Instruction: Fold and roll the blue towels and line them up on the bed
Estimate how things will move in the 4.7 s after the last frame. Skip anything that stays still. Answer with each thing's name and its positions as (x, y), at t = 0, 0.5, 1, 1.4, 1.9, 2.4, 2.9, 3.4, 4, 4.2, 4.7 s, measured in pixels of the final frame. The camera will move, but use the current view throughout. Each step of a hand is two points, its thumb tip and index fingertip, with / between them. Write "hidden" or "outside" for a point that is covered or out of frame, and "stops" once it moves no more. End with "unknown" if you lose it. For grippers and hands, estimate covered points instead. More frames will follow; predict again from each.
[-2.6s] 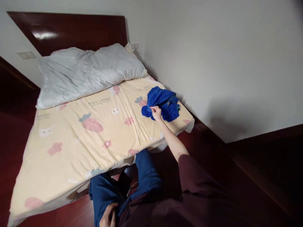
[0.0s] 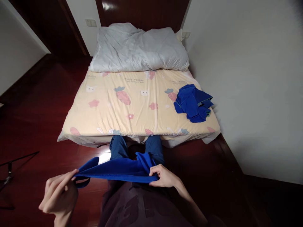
blue towel: (118, 170) (118, 167) (140, 155) (140, 157) (125, 146) (123, 118) (131, 145) (129, 98) (130, 108) (131, 113) (132, 115)
right hand: (150, 186)/(151, 181) (163, 175)/(161, 171) (196, 152)/(191, 149) (206, 151)/(198, 147) (201, 122)/(194, 121) (201, 112)/(198, 110) (202, 127)/(200, 125) (186, 85)/(186, 85) (167, 114)/(167, 115) (166, 122)/(165, 122) (168, 126)/(167, 125)

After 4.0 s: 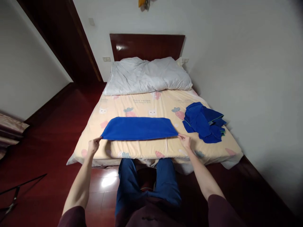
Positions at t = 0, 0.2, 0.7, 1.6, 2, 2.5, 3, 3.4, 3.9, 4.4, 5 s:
blue towel: (140, 129) (141, 133) stops
left hand: (99, 140)/(102, 138) (102, 148)/(107, 146) (103, 152)/(106, 149) (129, 146)/(122, 139) (128, 146)/(122, 139) (122, 140)/(120, 138) (122, 140)/(120, 138) (122, 140)/(120, 138) (122, 140)/(120, 138) (122, 140)/(120, 138) (119, 133)/(118, 129)
right hand: (178, 135)/(178, 136) (178, 144)/(176, 144) (180, 148)/(179, 147) (143, 142)/(146, 135) (158, 138)/(160, 133) (170, 123)/(170, 121) (168, 123)/(170, 122) (172, 121)/(171, 121) (153, 128)/(153, 124) (163, 125)/(166, 122) (168, 135)/(171, 130)

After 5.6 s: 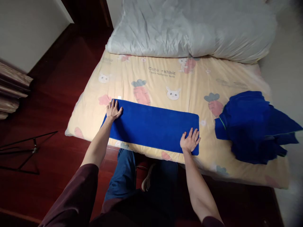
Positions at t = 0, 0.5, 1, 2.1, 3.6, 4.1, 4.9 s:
blue towel: (151, 126) (151, 126) (151, 126) (151, 126) (146, 125) (147, 124) (147, 133)
left hand: (122, 107)/(117, 100) (109, 122)/(106, 115) (118, 153)/(117, 143) (148, 178)/(148, 167) (146, 145)/(148, 144) (147, 146)/(148, 145) (136, 158)/(134, 161)
right hand: (186, 133)/(192, 128) (186, 133)/(193, 128) (189, 140)/(193, 136) (165, 185)/(162, 178) (155, 108)/(154, 107) (153, 106)/(154, 106) (161, 99)/(163, 97)

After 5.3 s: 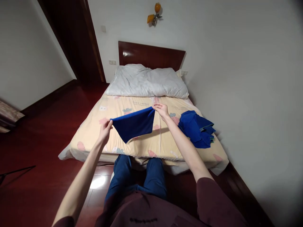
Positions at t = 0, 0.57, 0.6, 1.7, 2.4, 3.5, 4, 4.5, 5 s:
blue towel: (134, 124) (137, 128) (137, 128) (144, 128) (141, 135) (141, 138) (141, 140) (142, 140) (143, 138)
left hand: (113, 121)/(113, 122) (112, 111)/(111, 111) (112, 112)/(112, 112) (128, 108)/(125, 110) (129, 147)/(126, 151) (157, 152)/(156, 152) (158, 151)/(159, 147) (160, 152)/(162, 150) (140, 131)/(139, 127)
right hand: (151, 106)/(153, 105) (165, 116)/(166, 113) (165, 118)/(167, 115) (166, 115)/(170, 115) (154, 150)/(156, 149) (154, 135)/(155, 136) (153, 124)/(153, 126) (156, 125)/(156, 126) (148, 130)/(148, 126)

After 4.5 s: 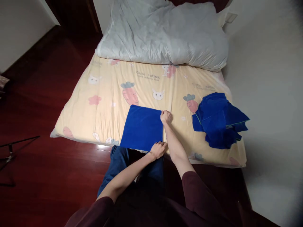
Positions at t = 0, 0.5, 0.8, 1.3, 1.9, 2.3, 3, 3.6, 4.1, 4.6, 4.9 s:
left hand: (163, 150)/(165, 147) (141, 121)/(140, 114) (136, 112)/(133, 105) (132, 128)/(132, 120) (120, 153)/(119, 147) (122, 144)/(120, 141) (121, 148)/(125, 142) (122, 144)/(125, 142) (123, 141)/(122, 143) (123, 139)/(123, 141) (123, 139)/(124, 140)
right hand: (163, 111)/(163, 113) (151, 119)/(152, 113) (156, 114)/(160, 109) (158, 131)/(160, 124) (161, 166)/(162, 159) (160, 151)/(161, 150) (158, 154)/(158, 149) (160, 148)/(158, 144) (159, 144)/(159, 146) (160, 141)/(160, 147) (160, 141)/(159, 145)

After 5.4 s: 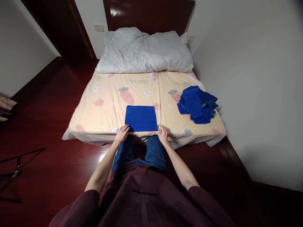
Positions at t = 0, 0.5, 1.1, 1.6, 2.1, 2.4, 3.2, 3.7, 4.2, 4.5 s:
blue towel: (141, 119) (141, 118) (140, 122) (141, 122) (140, 122) (141, 123) stops
left hand: (127, 132)/(131, 128) (126, 131)/(131, 126) (124, 133)/(127, 129) (125, 128)/(125, 127) (125, 127)/(125, 127) (125, 128)/(125, 128) (127, 134)/(131, 127) (125, 135)/(131, 130) (125, 130)/(125, 128) (125, 128)/(125, 127)
right hand: (159, 129)/(157, 124) (156, 130)/(152, 125) (157, 132)/(153, 129) (156, 126)/(156, 126) (156, 126)/(156, 126) (156, 127)/(156, 127) (154, 132)/(152, 127) (157, 133)/(152, 129) (156, 128)/(156, 129) (155, 127)/(156, 130)

